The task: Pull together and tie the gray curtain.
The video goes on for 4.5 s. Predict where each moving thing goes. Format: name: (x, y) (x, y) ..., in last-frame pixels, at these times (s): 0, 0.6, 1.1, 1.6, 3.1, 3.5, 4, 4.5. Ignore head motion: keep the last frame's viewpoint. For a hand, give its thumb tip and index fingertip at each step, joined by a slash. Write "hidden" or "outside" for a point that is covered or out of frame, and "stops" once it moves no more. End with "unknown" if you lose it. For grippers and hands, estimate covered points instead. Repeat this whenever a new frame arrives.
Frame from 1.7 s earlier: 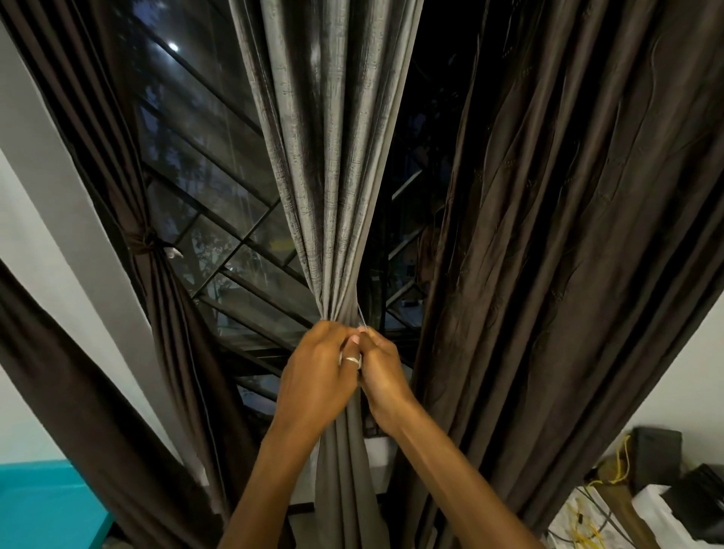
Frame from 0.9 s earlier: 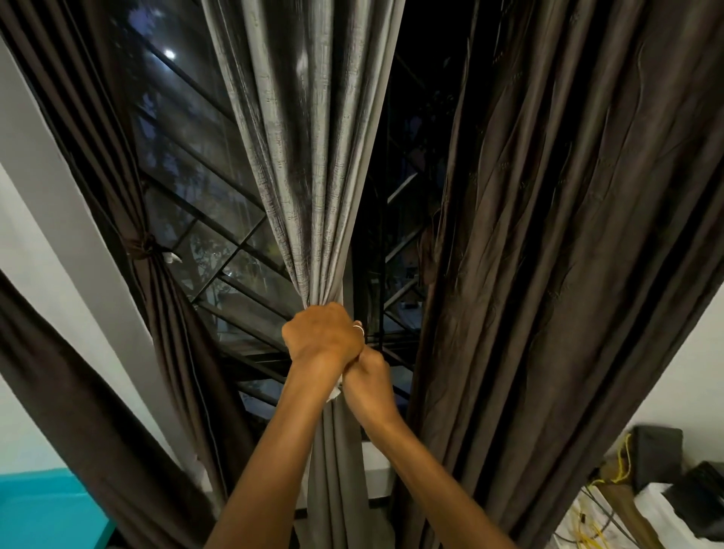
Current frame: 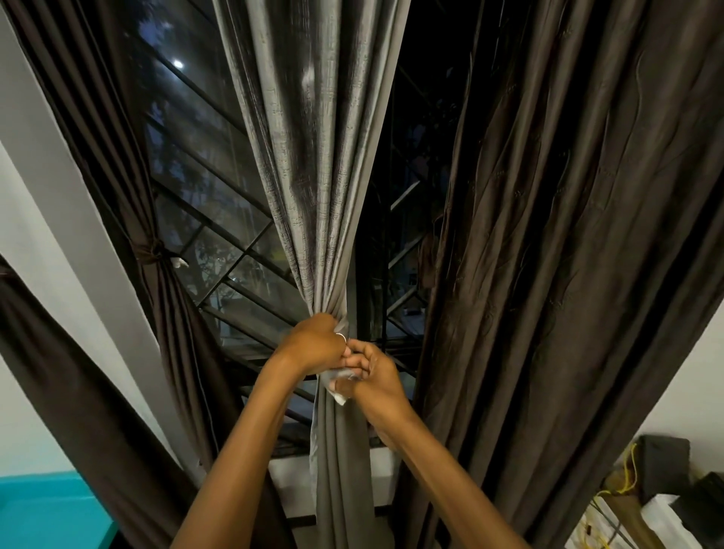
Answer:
left hand: (344, 336)/(340, 351) (343, 348)/(349, 359) (351, 367)/(347, 357) (340, 359)/(342, 355) (321, 371)/(323, 354) (337, 338)/(331, 333) (341, 343)/(334, 342) (338, 343)/(330, 340)
right hand: (331, 387)/(341, 346) (345, 349)/(350, 357) (346, 327)/(344, 325) (341, 331)/(338, 327) (348, 357)/(331, 337) (339, 358)/(325, 325) (340, 361)/(341, 351) (341, 368)/(339, 357)

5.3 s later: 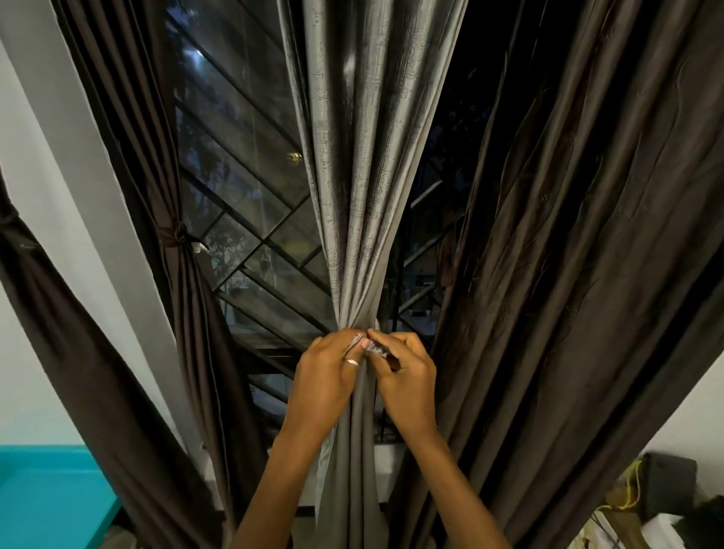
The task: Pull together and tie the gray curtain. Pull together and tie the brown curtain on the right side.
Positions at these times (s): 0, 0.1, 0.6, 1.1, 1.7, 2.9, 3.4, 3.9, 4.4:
gray curtain with tie: (361, 226) (358, 228) (365, 231) (359, 231) (363, 233) (375, 216) stops
brown embroidered curtain: (516, 255) (516, 255) (516, 255) (516, 255) (516, 255) (516, 255) (537, 261) (531, 260) (499, 245)
left hand: (359, 341)/(370, 337) (356, 344)/(363, 328) (358, 352)/(348, 339) (341, 352)/(333, 338) (349, 347)/(345, 336) (436, 349)/(438, 341) (489, 305)/(468, 297) (464, 279)/(462, 309) (412, 265)/(407, 299)
right hand: (373, 349)/(372, 327) (372, 348)/(373, 324) (381, 355)/(380, 341) (388, 353)/(387, 342) (392, 353)/(398, 334) (490, 323)/(514, 313) (483, 320)/(478, 322) (506, 307)/(510, 296) (587, 286)/(594, 290)

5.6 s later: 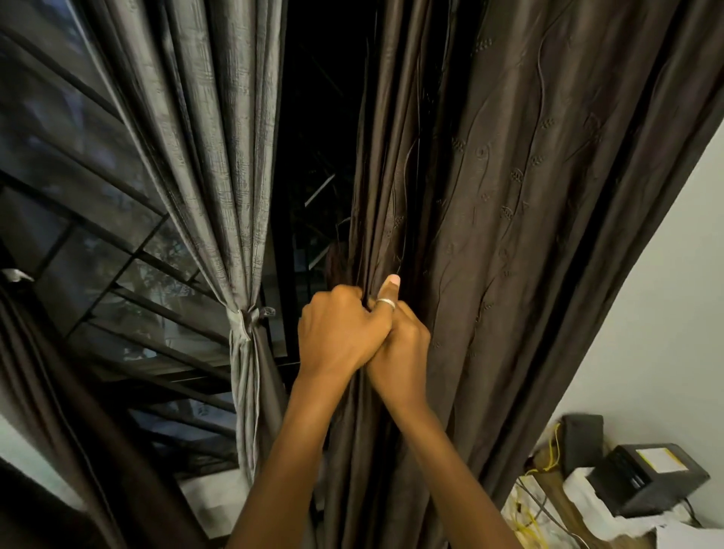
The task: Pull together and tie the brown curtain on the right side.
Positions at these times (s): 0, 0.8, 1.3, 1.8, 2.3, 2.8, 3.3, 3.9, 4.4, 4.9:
brown embroidered curtain: (424, 238) (430, 234) (421, 238) (438, 241) (441, 250) (450, 241) (445, 235) (435, 236) (429, 226) (435, 222)
left hand: (393, 278)/(365, 326) (360, 275)/(351, 315) (331, 268)/(317, 307) (374, 283)/(370, 318) (400, 273)/(376, 312) (383, 277)/(375, 323) (369, 278)/(354, 326) (431, 296)/(422, 341) (418, 296)/(430, 340) (486, 286)/(424, 311)
right hand: (370, 316)/(365, 326) (471, 267)/(518, 255) (495, 271)/(506, 287) (388, 300)/(380, 296) (389, 306)/(383, 319) (437, 299)/(435, 283) (532, 271)/(537, 282) (438, 318)/(431, 305) (418, 333)/(411, 313) (415, 325)/(426, 312)

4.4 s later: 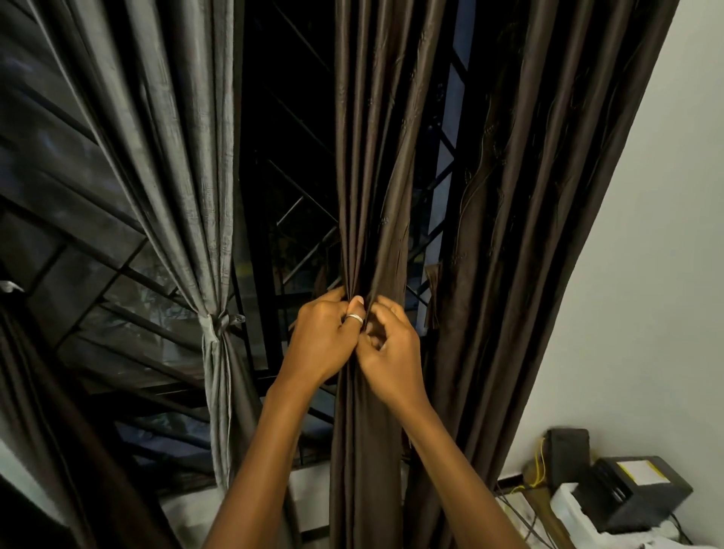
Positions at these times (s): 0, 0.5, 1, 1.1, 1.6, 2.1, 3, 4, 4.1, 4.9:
brown embroidered curtain: (373, 238) (378, 234) (363, 229) (367, 227) (357, 221) (373, 221) (384, 222) (383, 219) (387, 219) (377, 218)
left hand: (356, 297)/(360, 333) (406, 285)/(361, 310) (350, 271)/(359, 264) (348, 272)/(361, 266) (332, 273)/(349, 273) (359, 287)/(350, 267) (381, 263)/(381, 241) (374, 261)/(383, 257) (376, 253)/(384, 255) (372, 254)/(374, 263)
right hand: (358, 330)/(352, 313) (354, 323)/(366, 312) (385, 260)/(403, 242) (381, 247)/(394, 227) (369, 263)/(365, 250) (378, 256)/(380, 266) (388, 259)/(374, 253) (399, 252)/(405, 245) (400, 252)/(409, 247) (357, 299)/(364, 282)

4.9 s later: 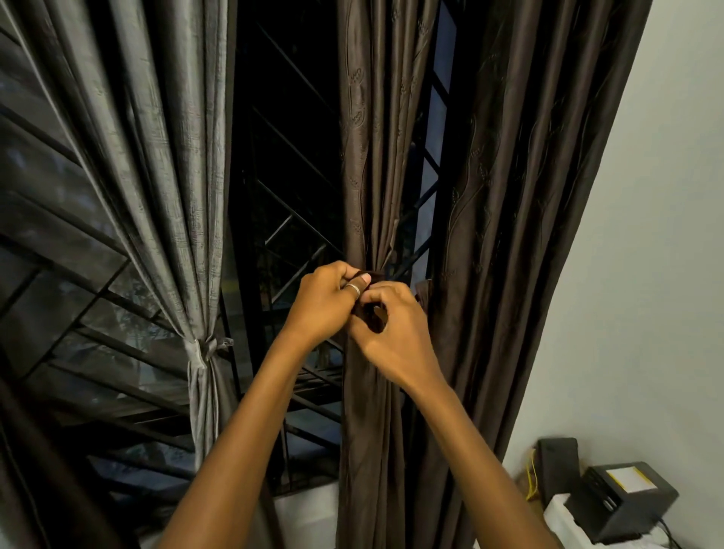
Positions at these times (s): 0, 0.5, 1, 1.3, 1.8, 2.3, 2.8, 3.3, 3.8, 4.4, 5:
left hand: (365, 273)/(368, 282) (361, 275)/(360, 282) (352, 274)/(353, 282) (356, 292)/(359, 283) (356, 289)/(355, 298) (360, 295)/(361, 287) (356, 286)/(345, 289) (362, 284)/(347, 293) (355, 285)/(342, 304) (342, 282)/(327, 298) (332, 283)/(316, 302)
right hand: (351, 319)/(358, 302) (371, 306)/(364, 295) (377, 269)/(363, 260) (374, 263)/(361, 259) (370, 268)/(383, 270) (374, 267)/(380, 270) (354, 312)/(364, 288) (378, 301)/(374, 295) (381, 297)/(377, 293) (407, 287)/(400, 290) (388, 293)/(381, 296)

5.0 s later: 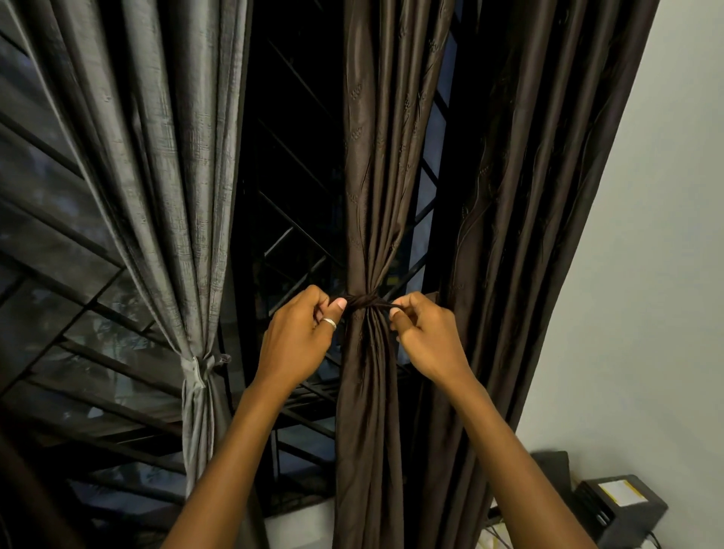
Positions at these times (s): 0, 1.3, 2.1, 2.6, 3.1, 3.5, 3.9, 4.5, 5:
brown embroidered curtain: (372, 247) (388, 232) stops
brown embroidered curtain: (509, 260) (509, 260) (501, 270) (489, 271) (494, 272) (520, 272) (526, 270) (517, 274) (498, 272)
left hand: (341, 301)/(325, 320) (463, 325)/(457, 332) (442, 300)/(445, 320) (422, 294)/(424, 320) (417, 293)/(423, 319) (463, 302)/(464, 330) (483, 299)/(474, 328) (459, 297)/(455, 325) (432, 294)/(428, 321)
right hand: (396, 311)/(390, 314) (475, 306)/(487, 298) (436, 329)/(441, 339) (508, 297)/(525, 289) (532, 312)/(538, 322) (472, 321)/(467, 324) (462, 327)/(458, 326) (502, 306)/(501, 293) (550, 285)/(553, 291)

